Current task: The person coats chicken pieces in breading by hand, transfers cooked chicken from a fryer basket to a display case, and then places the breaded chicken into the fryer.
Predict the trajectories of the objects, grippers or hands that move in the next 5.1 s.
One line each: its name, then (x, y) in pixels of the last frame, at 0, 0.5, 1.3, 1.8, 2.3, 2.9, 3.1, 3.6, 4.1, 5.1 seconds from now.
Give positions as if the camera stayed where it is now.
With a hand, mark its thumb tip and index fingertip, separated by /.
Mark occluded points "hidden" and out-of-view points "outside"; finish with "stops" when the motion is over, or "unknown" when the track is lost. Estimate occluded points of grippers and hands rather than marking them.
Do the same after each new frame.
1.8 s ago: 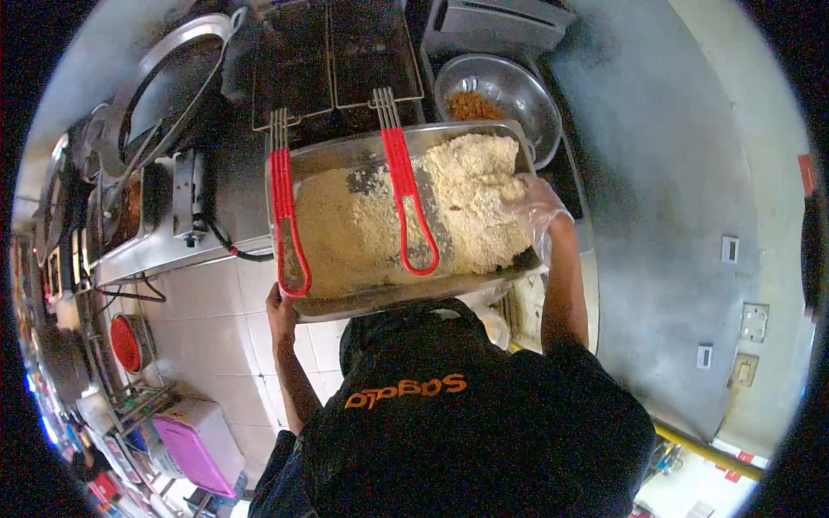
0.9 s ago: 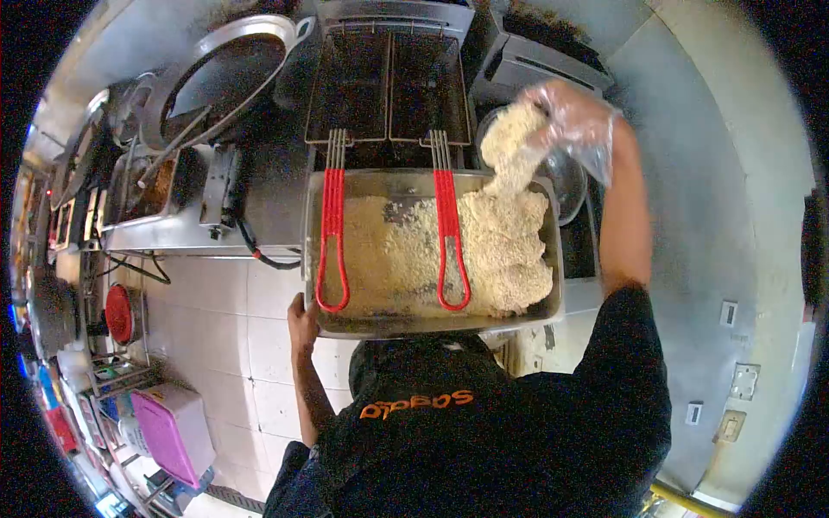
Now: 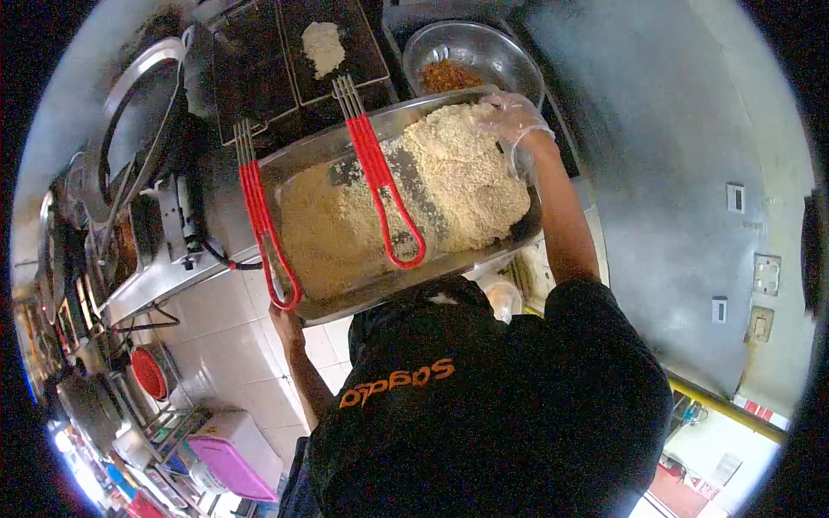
steel breading tray: (395, 202) (398, 204) (389, 201) (390, 202) (388, 201) (394, 200) (392, 200) (392, 203) (388, 203) (374, 194)
breaded chicken piece: (460, 129) (453, 127) (455, 135) (453, 102) (335, 81) stops
breaded chicken piece: hidden hidden hidden (452, 159) (452, 159) (484, 185) (489, 189) (473, 173) (466, 176) (391, 35)
right hand: (482, 124)/(488, 104) (463, 120)/(471, 108) (482, 167)/(485, 143) (441, 74)/(430, 53) (381, 63)/(369, 42) (503, 192)/(510, 175) (501, 201)/(516, 176) (477, 183)/(481, 159) (473, 179)/(472, 151) (369, 17)/(356, 4)

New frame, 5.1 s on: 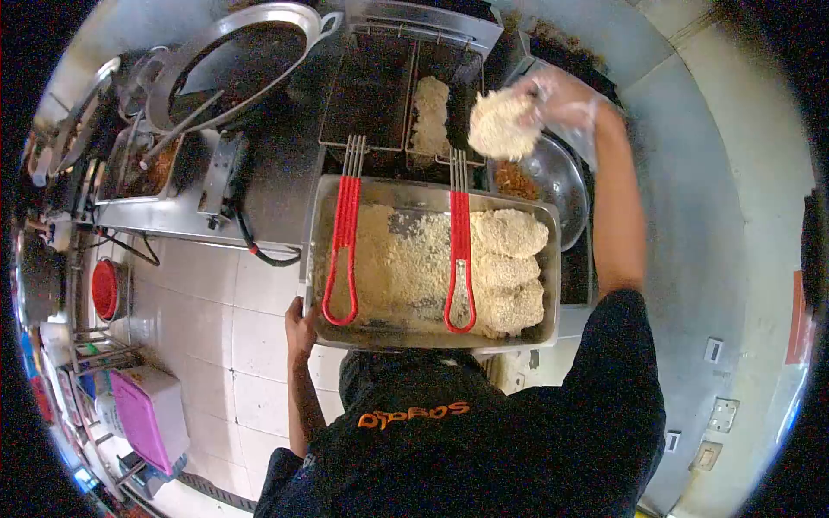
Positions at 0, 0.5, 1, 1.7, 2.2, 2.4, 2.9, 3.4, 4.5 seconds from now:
breaded chicken piece: (503, 126) (433, 101) (433, 101) (433, 101) (433, 101) (433, 101) (433, 101) (433, 101) hidden
breaded chicken piece: (509, 233) (509, 233) (513, 233) (510, 233) (507, 237) (509, 240) (530, 214) (464, 112) (438, 132)
right hand: (524, 128)/(517, 106) (520, 186)/(519, 180) (531, 238)/(550, 222) (531, 261)/(533, 236) (530, 258)/(537, 234) (527, 256)/(530, 234) (562, 223)/(548, 182) (493, 125)/(487, 90) (528, 314)/(540, 301)

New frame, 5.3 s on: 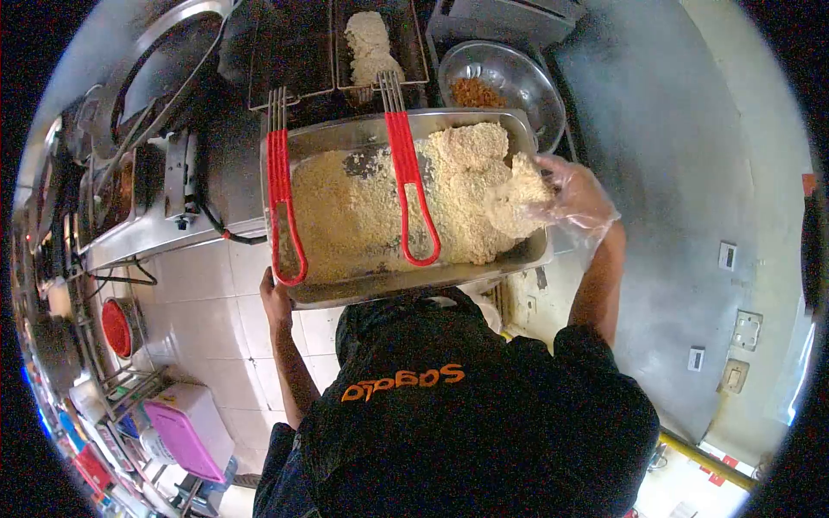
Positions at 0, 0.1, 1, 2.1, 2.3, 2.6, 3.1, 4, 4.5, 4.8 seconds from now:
steel breading tray: (405, 207) (405, 206) (401, 205) (406, 206) (407, 206) (402, 206) (404, 205) (379, 200) (411, 208) (410, 206)
breaded chicken piece: (518, 197) (522, 179) (374, 57) stops
breaded chicken piece: hidden hidden (485, 186) (484, 177) (484, 180) (479, 180) (502, 156) (303, 49) stops
right hand: (532, 212)/(528, 165) (538, 195)/(528, 144) (473, 115)/(471, 94) (491, 190)/(512, 173) (491, 197)/(506, 175) (495, 198)/(499, 170) (519, 164)/(515, 132) (327, 16)/(325, 13) (503, 150)/(514, 140) (491, 148)/(511, 140)

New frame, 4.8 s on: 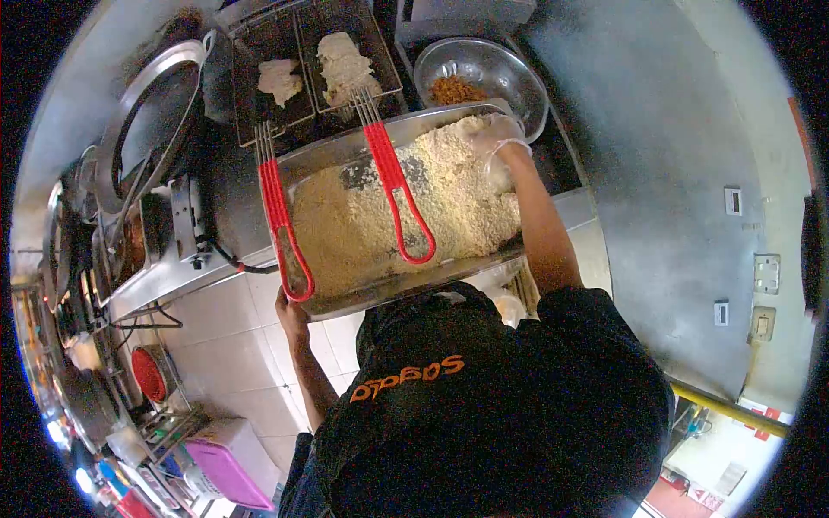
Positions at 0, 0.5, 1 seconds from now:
breaded chicken piece: (462, 140) (452, 138) (420, 85)
right hand: (468, 137)/(487, 126) (458, 145)/(461, 117) (419, 79)/(396, 46)

